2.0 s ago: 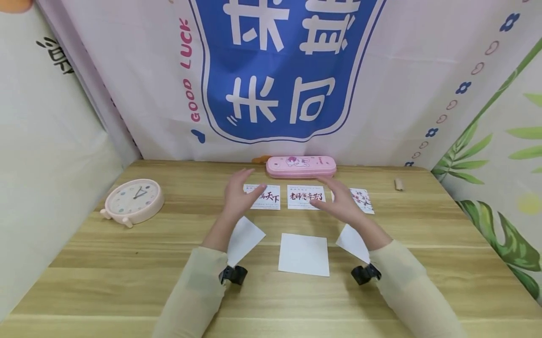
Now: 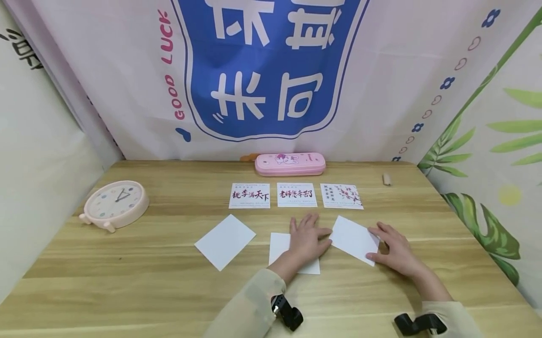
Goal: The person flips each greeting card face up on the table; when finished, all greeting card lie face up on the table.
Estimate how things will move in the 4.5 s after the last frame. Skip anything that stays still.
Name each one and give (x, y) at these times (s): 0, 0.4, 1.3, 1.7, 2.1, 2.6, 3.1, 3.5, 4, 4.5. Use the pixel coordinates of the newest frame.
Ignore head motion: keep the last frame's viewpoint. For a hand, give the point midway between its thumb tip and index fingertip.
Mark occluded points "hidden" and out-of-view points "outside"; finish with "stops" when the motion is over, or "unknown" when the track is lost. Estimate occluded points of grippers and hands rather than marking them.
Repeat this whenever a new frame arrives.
sunflower greeting card: (356, 240) (354, 239) (355, 239) (355, 240) (355, 240) (354, 238) (355, 236) (354, 236) (358, 230) (355, 228)
right hand: (360, 241) (363, 239) (364, 236) (366, 235) (365, 235) (367, 233) (365, 227) (366, 232) (372, 228) (367, 227)

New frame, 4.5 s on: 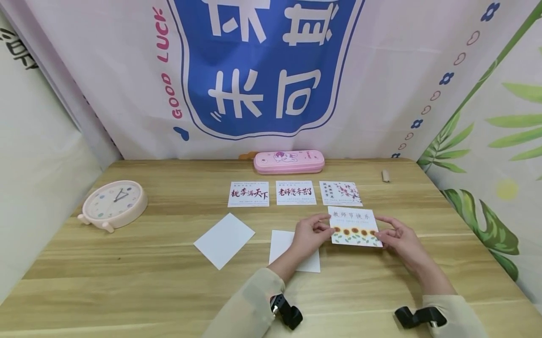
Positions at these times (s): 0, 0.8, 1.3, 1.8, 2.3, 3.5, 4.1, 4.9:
left hand: (326, 224) (330, 227) (329, 232) (327, 236) (328, 237) (327, 236) (325, 229) (270, 233)
right hand: (366, 225) (362, 229) (363, 234) (362, 237) (362, 236) (363, 235) (365, 227) (306, 233)

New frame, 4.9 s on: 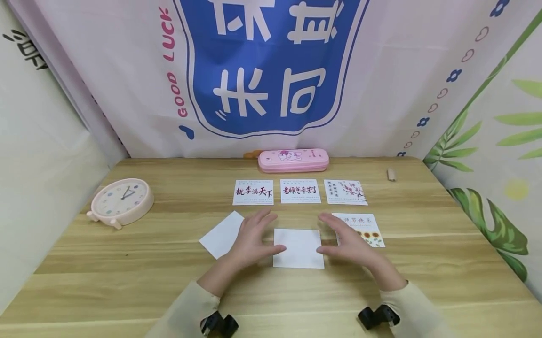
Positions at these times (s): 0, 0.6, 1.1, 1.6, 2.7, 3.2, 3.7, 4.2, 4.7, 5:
left hand: (274, 231) (273, 243) (270, 246) stops
right hand: (311, 232) (299, 246) (299, 245) (299, 245) (299, 246) (302, 246) stops

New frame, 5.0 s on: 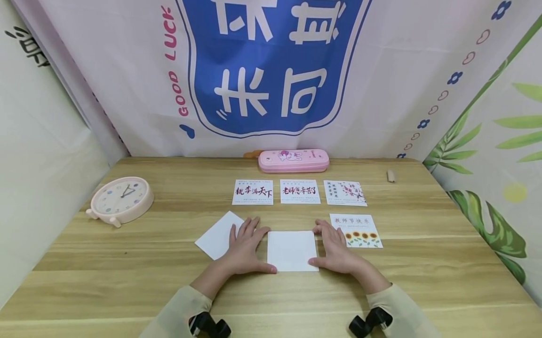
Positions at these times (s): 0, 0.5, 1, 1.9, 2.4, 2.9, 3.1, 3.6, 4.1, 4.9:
peach-colored greeting card: (292, 251) (292, 249) (292, 246) (292, 234) (293, 230) (291, 227) (289, 226) (295, 221) (307, 225) (306, 230)
left hand: (266, 248) (266, 246) (265, 238) (263, 234) (262, 227) (261, 224) (264, 226) (271, 225) (283, 228) (283, 234)
right hand: (304, 246) (304, 242) (304, 238) (306, 234) (306, 228) (306, 225) (302, 228) (304, 225) (317, 230) (316, 234)

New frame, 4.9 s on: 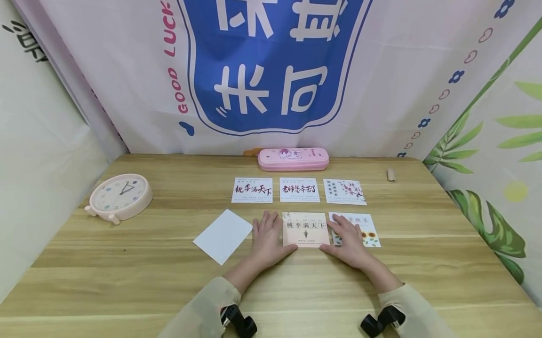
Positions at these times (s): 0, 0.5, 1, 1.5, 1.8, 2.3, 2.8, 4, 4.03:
left hand: (283, 232) (285, 232) (284, 231) (272, 221) (239, 219) (216, 233) (214, 238) (204, 233) (204, 233)

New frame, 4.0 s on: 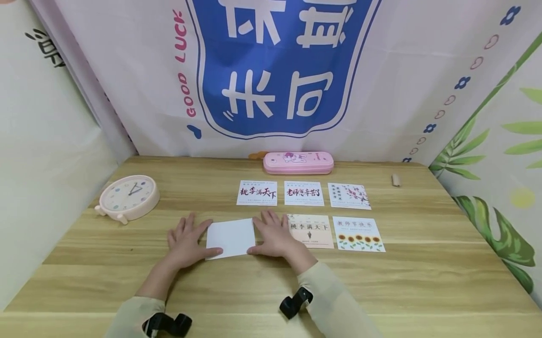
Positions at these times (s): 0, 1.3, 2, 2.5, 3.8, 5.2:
white greeting card with red calligraphy: (230, 238) (231, 237) (229, 234) (229, 228) (232, 217) (247, 218)
left hand: (209, 234) (212, 232) (206, 224) (205, 227) (201, 216) (224, 223)
right hand: (243, 233) (243, 231) (243, 223) (245, 223) (247, 214) (258, 220)

